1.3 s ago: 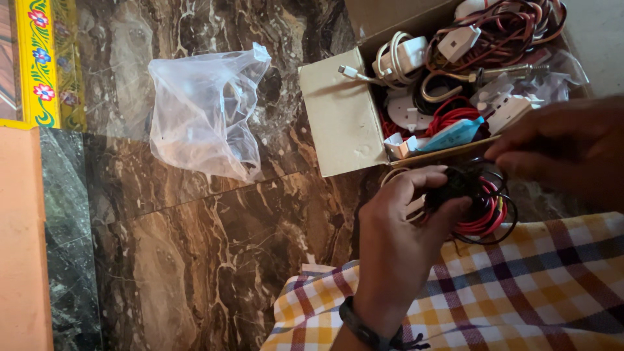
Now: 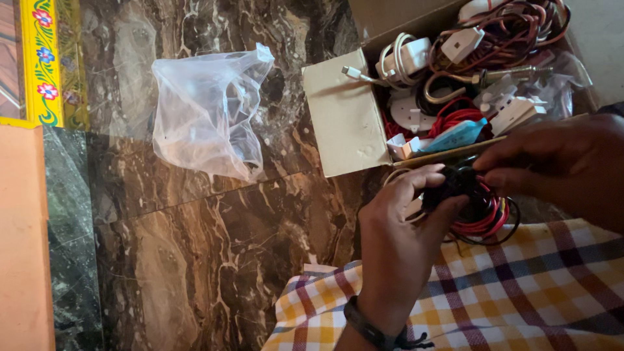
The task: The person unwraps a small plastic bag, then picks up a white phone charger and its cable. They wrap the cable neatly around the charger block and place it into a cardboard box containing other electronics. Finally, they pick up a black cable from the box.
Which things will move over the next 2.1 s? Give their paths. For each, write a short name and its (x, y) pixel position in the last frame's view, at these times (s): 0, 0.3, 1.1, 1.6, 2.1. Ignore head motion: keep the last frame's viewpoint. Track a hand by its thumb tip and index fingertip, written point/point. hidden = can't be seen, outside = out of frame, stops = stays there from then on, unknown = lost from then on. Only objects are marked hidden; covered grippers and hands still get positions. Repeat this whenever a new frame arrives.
coiled black cable: (458, 190) (457, 194) (469, 184) (471, 180) (464, 207)
left hand: (464, 202)/(438, 177) (464, 203)/(442, 179) (437, 197)/(441, 180) (433, 209)/(435, 186) (439, 196)/(433, 184)
right hand: (496, 178)/(480, 166) (483, 187)/(471, 175) (464, 198)/(450, 142) (489, 172)/(460, 144) (467, 188)/(446, 167)

